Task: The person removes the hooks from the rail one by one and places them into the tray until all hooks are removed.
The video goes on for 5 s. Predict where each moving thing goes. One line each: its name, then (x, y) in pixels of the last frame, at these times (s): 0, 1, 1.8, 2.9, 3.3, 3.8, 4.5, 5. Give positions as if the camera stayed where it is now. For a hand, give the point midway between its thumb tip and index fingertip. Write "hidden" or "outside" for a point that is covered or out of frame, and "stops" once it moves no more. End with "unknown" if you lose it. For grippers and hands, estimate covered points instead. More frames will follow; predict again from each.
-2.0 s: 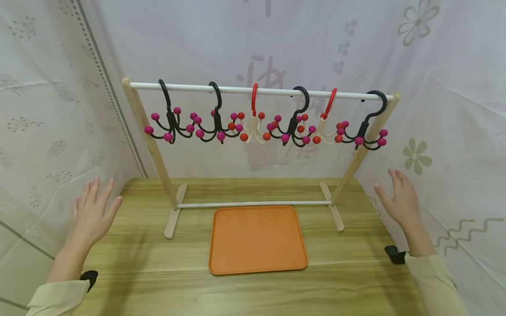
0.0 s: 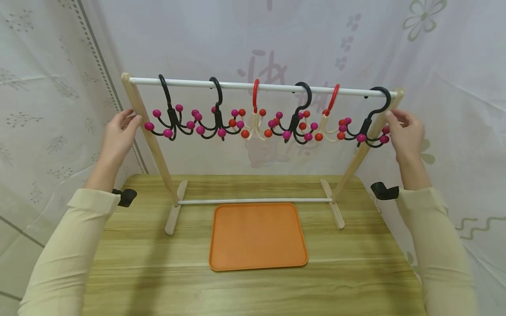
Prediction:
black multi-prong hook with pink balls: (365, 126) (365, 126) (372, 116) (350, 160) (335, 174) (317, 189) (294, 207) (283, 214)
right hand: (384, 110) (378, 98) (393, 88) (360, 143) (340, 161) (318, 179) (295, 200) (282, 208)

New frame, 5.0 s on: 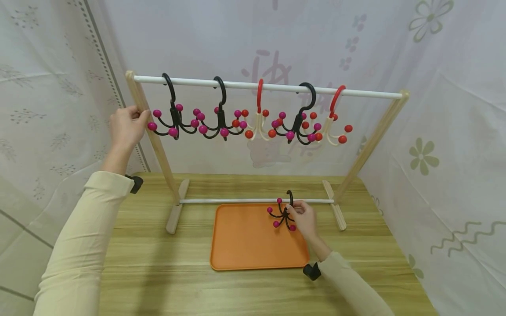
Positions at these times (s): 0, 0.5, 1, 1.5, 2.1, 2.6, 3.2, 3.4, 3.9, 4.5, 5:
cream and red multi-prong hook: (328, 126) (328, 126) (328, 126) (328, 126) (328, 126) (328, 125) (332, 127) (333, 124) (342, 119) (347, 135) (335, 152)
right hand: (283, 207) (281, 210) (297, 191) (327, 148) (332, 105) (328, 100) (334, 100) (337, 98) (348, 96) (354, 114) (342, 136)

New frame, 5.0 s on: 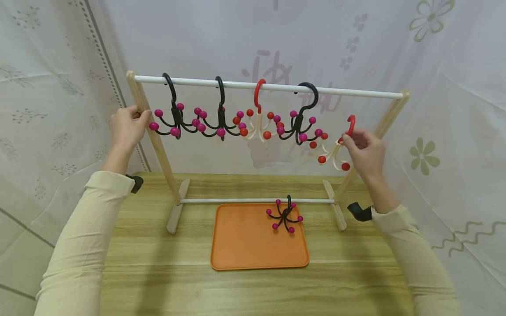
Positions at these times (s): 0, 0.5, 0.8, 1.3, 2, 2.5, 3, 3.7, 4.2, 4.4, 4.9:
cream and red multi-prong hook: (334, 151) (319, 165) (309, 174) (290, 186) (266, 198) (260, 210) (259, 216) stops
right hand: (341, 135) (323, 152) (312, 162) (291, 177) (265, 190) (256, 205) (253, 213) (255, 215) (267, 190) (279, 169) (319, 108)

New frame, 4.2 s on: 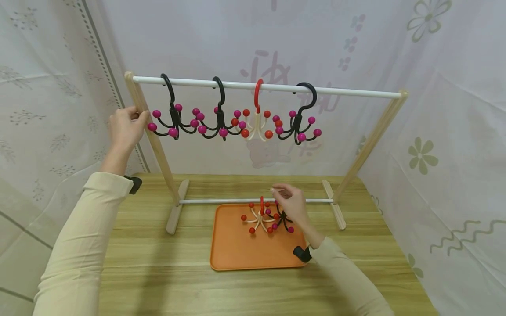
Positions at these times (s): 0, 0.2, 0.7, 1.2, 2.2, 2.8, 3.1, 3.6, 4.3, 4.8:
black multi-prong hook with pink balls: (297, 123) (297, 123) (297, 123) (297, 123) (304, 112) (313, 131) (310, 144) (298, 162) (272, 188) (254, 198)
right hand: (266, 190) (278, 169) (318, 108) (305, 99) (311, 92) (319, 112) (316, 127) (300, 150) (272, 179) (250, 191)

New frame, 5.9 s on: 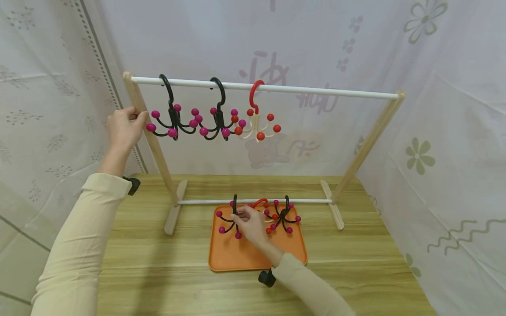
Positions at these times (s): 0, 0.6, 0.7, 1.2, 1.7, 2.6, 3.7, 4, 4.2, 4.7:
cream and red multi-prong hook: (255, 123) (255, 123) (255, 123) (255, 123) (255, 123) (255, 123) (256, 124) (255, 124) (262, 124) (265, 114)
right hand: (226, 215) (221, 218) (222, 219) (221, 219) (223, 215) (271, 161) (248, 105) (248, 101) (255, 100) (263, 91)

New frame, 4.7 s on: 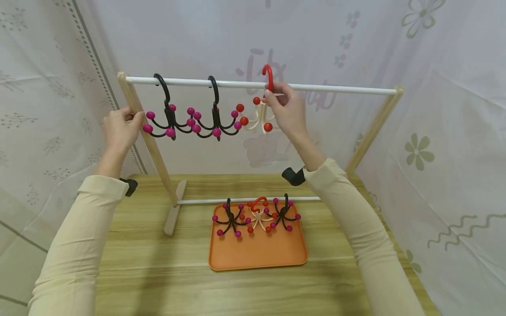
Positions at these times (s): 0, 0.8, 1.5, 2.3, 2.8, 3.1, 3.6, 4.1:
cream and red multi-prong hook: (262, 112) (280, 131) (286, 161) (290, 195) (292, 214) (292, 222) (290, 237) (288, 241)
right hand: (259, 90) (280, 110) (286, 146) (291, 187) (293, 208) (293, 218) (291, 233) (287, 239)

